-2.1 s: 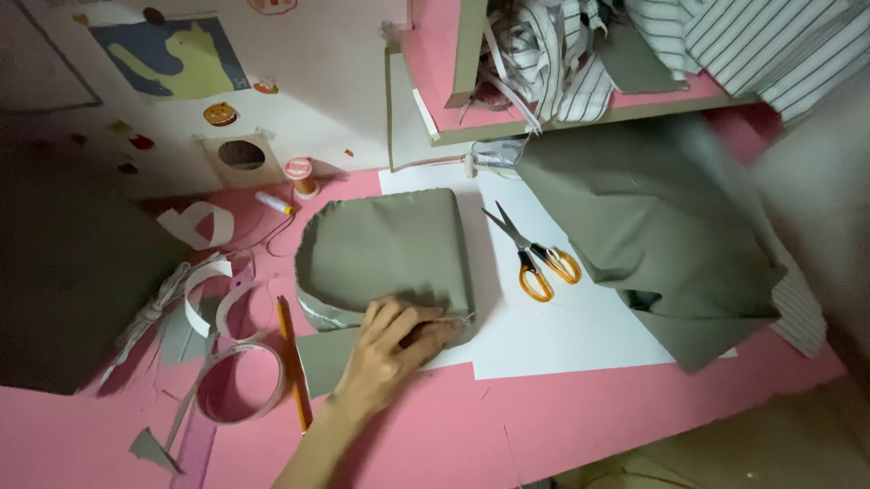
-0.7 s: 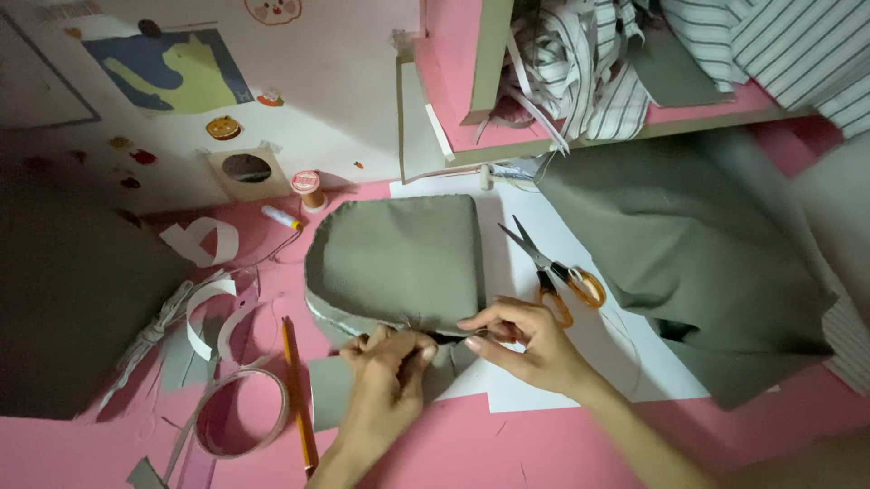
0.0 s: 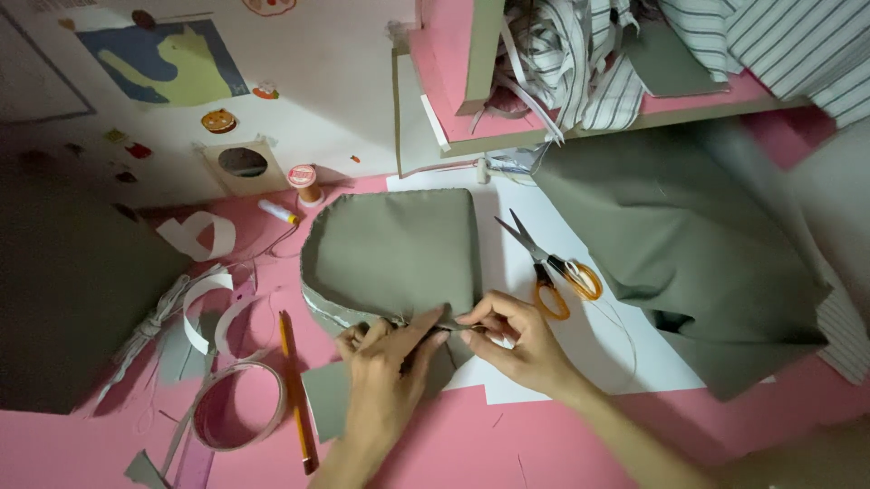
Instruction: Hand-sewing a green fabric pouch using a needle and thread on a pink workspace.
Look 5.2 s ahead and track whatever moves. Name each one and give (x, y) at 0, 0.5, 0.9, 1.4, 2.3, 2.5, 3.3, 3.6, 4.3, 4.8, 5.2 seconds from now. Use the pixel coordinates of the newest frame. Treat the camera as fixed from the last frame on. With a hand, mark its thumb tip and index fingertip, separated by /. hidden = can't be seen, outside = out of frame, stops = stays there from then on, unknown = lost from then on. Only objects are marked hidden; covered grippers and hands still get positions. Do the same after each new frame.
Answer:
green fabric pouch: (390, 269) (388, 270) (389, 272) (391, 266) (396, 235) stops
sewing needle with thread: (453, 325) (458, 322) (449, 326) (453, 320) (493, 281) (481, 280) (484, 277) (483, 280) (476, 278) stops
left hand: (442, 341)/(442, 311) (450, 341)/(442, 306) (451, 339)/(446, 309) (434, 324)/(446, 315) (449, 288)/(456, 272) (452, 288)/(458, 274) (462, 285)/(469, 285) stops
right hand: (464, 335)/(460, 329) (464, 319)/(463, 320) (459, 332)/(456, 321) (465, 325)/(463, 325) (506, 290)/(500, 287) (505, 289)/(490, 280) (512, 256)/(498, 272) (512, 264)/(495, 275) (505, 260)/(491, 273) (504, 264)/(488, 278) (495, 263)/(484, 281)

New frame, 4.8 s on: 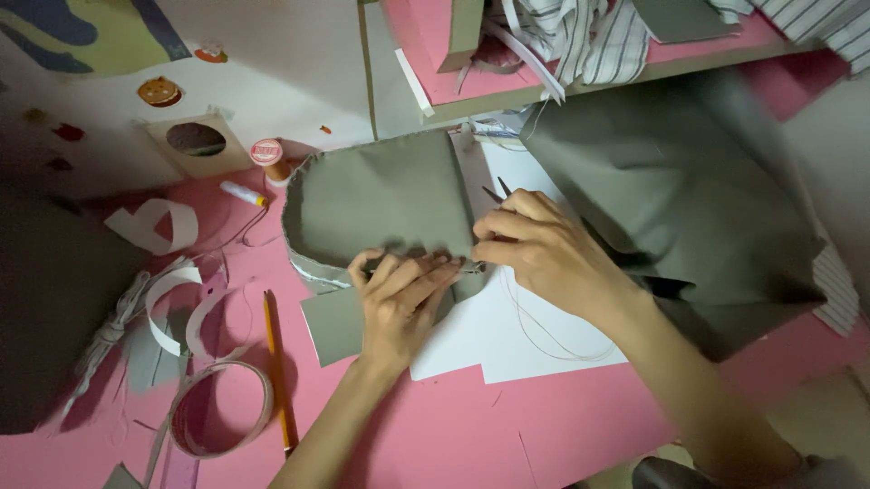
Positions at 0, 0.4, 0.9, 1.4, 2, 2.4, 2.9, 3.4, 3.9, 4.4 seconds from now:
sewing needle with thread: (470, 262) (467, 262) (471, 262) (466, 265) (471, 265) (471, 266) (471, 266) (470, 257) (482, 252) (486, 246)
left hand: (455, 268)/(456, 268) (456, 268)/(458, 266) (456, 268)/(460, 267) (457, 267)/(455, 268) (458, 266)/(459, 267) (457, 270)/(457, 273) (458, 272)/(461, 273) (461, 273)/(459, 272) (450, 279)/(432, 277) (411, 296)/(438, 278)
right hand: (501, 242)/(484, 258) (491, 241)/(480, 261) (507, 235)/(491, 258) (494, 235)/(489, 262) (499, 235)/(483, 262) (492, 233)/(483, 261) (489, 238)/(480, 262) (512, 227)/(492, 249) (519, 230)/(491, 247) (517, 236)/(488, 246)

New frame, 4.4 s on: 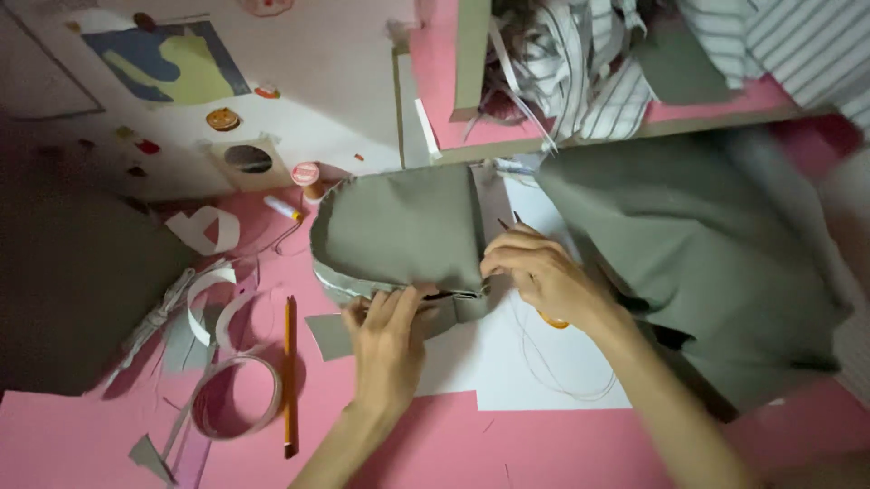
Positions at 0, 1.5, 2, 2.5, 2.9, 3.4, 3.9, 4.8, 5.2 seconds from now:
green fabric pouch: (400, 246) (389, 247) (384, 246) (380, 248) (383, 249) (388, 247) stops
sewing needle with thread: (484, 278) (475, 286) (468, 284) (461, 285) (453, 294) (467, 284) (465, 289) (459, 284) (452, 289)
left hand: (410, 318)/(436, 304) (458, 315)/(455, 289) (452, 302)/(451, 303) (427, 300)/(450, 295) (423, 303)/(449, 296) (445, 299)/(450, 292) (451, 295)/(451, 293) (445, 296)/(449, 295) (443, 296)/(450, 293)
right hand: (515, 272)/(486, 278) (492, 269)/(474, 284) (492, 262)/(471, 286) (487, 259)/(463, 283) (466, 276)/(462, 293) (492, 260)/(465, 282) (484, 261)/(473, 288) (485, 271)/(465, 283) (482, 273)/(465, 292)

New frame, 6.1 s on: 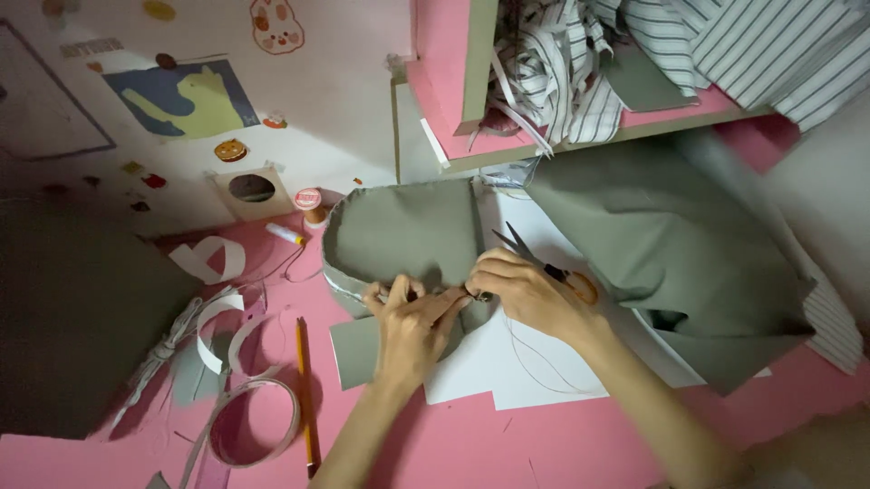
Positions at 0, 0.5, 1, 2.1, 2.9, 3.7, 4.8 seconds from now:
right hand: (484, 275)/(474, 295) (486, 274)/(477, 291) (484, 278)/(475, 298) (476, 308)/(475, 323) (472, 311)/(464, 321) (496, 295)/(473, 299) (478, 291)/(481, 292)

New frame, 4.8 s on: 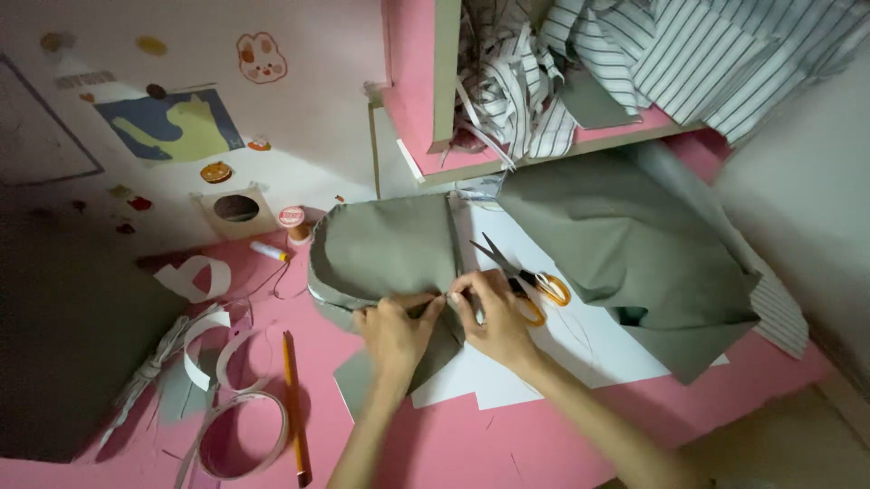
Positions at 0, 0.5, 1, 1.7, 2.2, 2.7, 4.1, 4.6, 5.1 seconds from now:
left hand: (441, 299)/(433, 301) (441, 298)/(431, 301) (444, 305)/(435, 298) (449, 295)/(446, 295) stops
right hand: (455, 292)/(458, 293) (444, 299)/(445, 293) (457, 293)/(455, 297) (469, 292)/(454, 299) (464, 289)/(457, 299) (460, 298)/(442, 305) (464, 302)/(456, 299) (463, 296)/(450, 309) (458, 293)/(443, 304)

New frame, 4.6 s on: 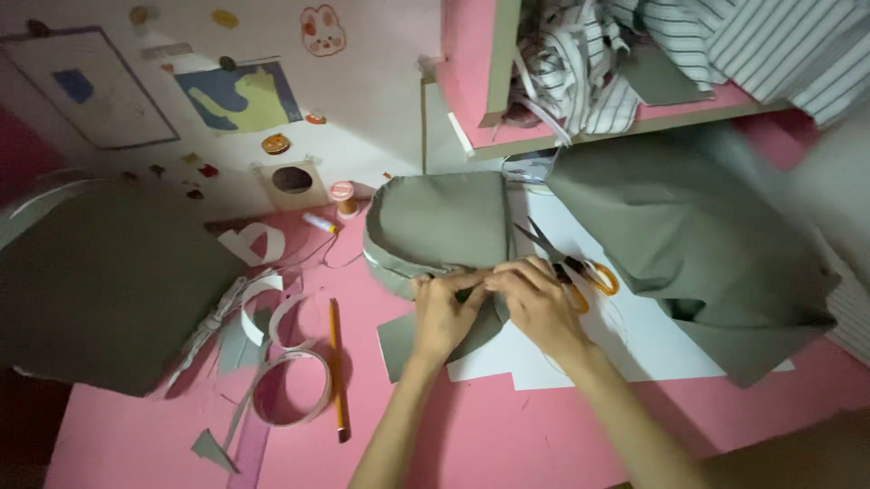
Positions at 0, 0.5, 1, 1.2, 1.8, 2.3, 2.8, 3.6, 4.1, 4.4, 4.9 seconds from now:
sewing needle with thread: (485, 283) (485, 281) (484, 277) (482, 279) (480, 281) (474, 284) (453, 278) (573, 314) (624, 329) hidden hidden
orange-handled scissors: (564, 262) (564, 262) (564, 262) (564, 262) (564, 262) (564, 262) (564, 262) (556, 268) (549, 273) (551, 273) (560, 281)
left hand: (492, 285)/(498, 278) (488, 282)/(493, 274) (495, 281)/(493, 276) (493, 283)/(496, 274) (484, 289)/(493, 277) (480, 286)/(485, 275) (475, 290)/(467, 293) (496, 285)/(492, 271) (493, 290)/(497, 271) (532, 300)/(539, 264) (546, 319)/(525, 299)
right hand: (505, 277)/(491, 289) (500, 273)/(483, 284) (495, 272)/(492, 277) (502, 275)/(485, 284) (498, 275)/(482, 287) (494, 281)/(475, 287) (467, 273)/(453, 283) unknown

